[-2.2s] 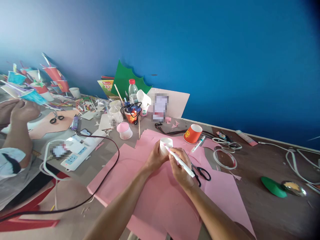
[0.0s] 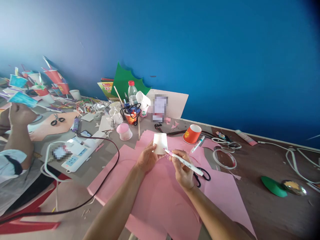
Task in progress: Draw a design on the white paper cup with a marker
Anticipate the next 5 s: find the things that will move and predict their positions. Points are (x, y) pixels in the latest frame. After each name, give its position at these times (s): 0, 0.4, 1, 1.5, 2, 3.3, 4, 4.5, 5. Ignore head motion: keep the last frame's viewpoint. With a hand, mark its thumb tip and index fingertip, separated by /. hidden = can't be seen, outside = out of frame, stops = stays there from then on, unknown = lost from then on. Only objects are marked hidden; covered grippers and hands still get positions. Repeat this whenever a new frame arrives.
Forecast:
left hand: (157, 144)/(161, 137) (157, 143)/(163, 138) (164, 148)/(162, 138) (159, 142)/(165, 140) (161, 145)/(164, 137) (161, 145)/(162, 136) (162, 146)/(162, 136) (160, 146)/(162, 135) (156, 143)/(158, 136)
right hand: (173, 157)/(171, 154) (171, 158)/(169, 156) (176, 155)/(172, 150) (175, 158)/(168, 152) (174, 157)/(169, 156) (172, 158)/(167, 157) (173, 155)/(169, 153) (178, 150)/(175, 151) (177, 151)/(174, 152)

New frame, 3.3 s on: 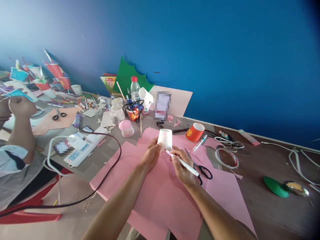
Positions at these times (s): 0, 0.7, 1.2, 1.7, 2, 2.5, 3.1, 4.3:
white paper cup: (165, 139) (166, 139) (165, 139) (162, 137) (162, 137) (164, 138) (164, 138) (159, 133)
white marker with pink tip: (183, 163) (189, 162) (198, 159) (197, 158) (200, 158) hidden hidden (175, 161)
left hand: (163, 143)/(164, 134) (164, 143)/(165, 133) (163, 143)/(165, 133) (159, 141)/(161, 133) (158, 140)/(160, 133) (161, 141)/(163, 133) (162, 142)/(162, 133) (154, 136)/(156, 135)
right hand: (174, 155)/(170, 154) (175, 153)/(172, 150) (181, 148)/(177, 149) (180, 149)/(177, 149) (184, 149)/(180, 149) (176, 153)/(173, 150) (175, 153)/(173, 149) (178, 153)/(174, 144)

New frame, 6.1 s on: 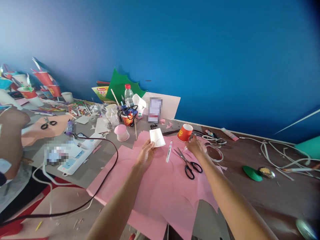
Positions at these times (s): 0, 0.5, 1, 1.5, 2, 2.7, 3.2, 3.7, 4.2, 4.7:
white paper cup: (157, 138) (157, 141) (157, 140) (161, 149) (157, 148) (158, 150) (158, 148) (158, 149) (157, 140) (163, 147)
white marker with teal band: (191, 143) (192, 145) (184, 152) (178, 159) (175, 163) (177, 165) (176, 168) (177, 168) (189, 153) (186, 155)
left hand: (153, 141)/(154, 138) (154, 144)/(154, 141) (153, 142)/(153, 142) (154, 151)/(166, 146) (149, 147)/(165, 146) (149, 147)/(165, 146) (149, 146)/(165, 146) (149, 146)/(163, 146) (156, 145)/(155, 138) (155, 148)/(154, 140)
right hand: (187, 141)/(192, 138) (189, 149)/(186, 149) (179, 147)/(178, 145) (173, 150)/(174, 155) (166, 154)/(166, 159) (165, 150)/(167, 155) (163, 148)/(166, 156) (164, 152)/(166, 160) (184, 142)/(184, 147) (181, 145)/(181, 151)

